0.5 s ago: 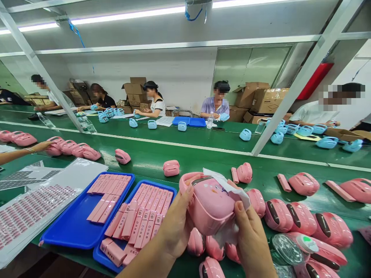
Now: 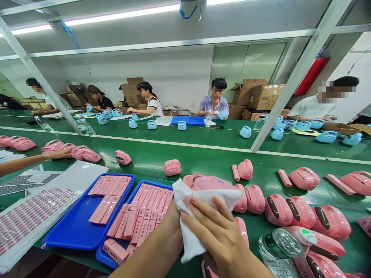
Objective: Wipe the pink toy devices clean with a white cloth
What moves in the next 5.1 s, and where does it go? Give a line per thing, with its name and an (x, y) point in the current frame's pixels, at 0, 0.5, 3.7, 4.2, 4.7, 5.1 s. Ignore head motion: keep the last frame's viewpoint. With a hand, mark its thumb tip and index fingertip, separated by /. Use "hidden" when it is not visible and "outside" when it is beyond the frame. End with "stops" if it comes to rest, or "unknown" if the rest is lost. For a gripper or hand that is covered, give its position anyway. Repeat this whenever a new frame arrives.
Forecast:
white cloth: (197, 210) (239, 184) hidden hidden (231, 223) (230, 199)
pink toy speaker with handle: (207, 194) (207, 189) (204, 160) stops
pink toy microphone: hidden hidden (127, 219) (169, 200) (204, 212) (207, 227)
right hand: (200, 236)/(188, 215) (234, 193)/(225, 182) unknown

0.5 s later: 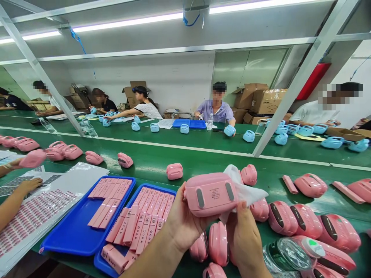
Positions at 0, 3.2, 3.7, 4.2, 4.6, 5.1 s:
white cloth: (243, 191) hidden hidden (235, 232) (234, 207) (235, 211)
pink toy speaker with handle: (210, 195) (206, 164) stops
pink toy microphone: hidden (128, 224) (171, 205) (207, 220) (211, 236) (208, 228)
left hand: (190, 182)/(209, 181) (132, 223)/(129, 220) (170, 196)/(177, 202) (204, 208)/(216, 230) (201, 205)/(227, 226) (208, 205)/(220, 231)

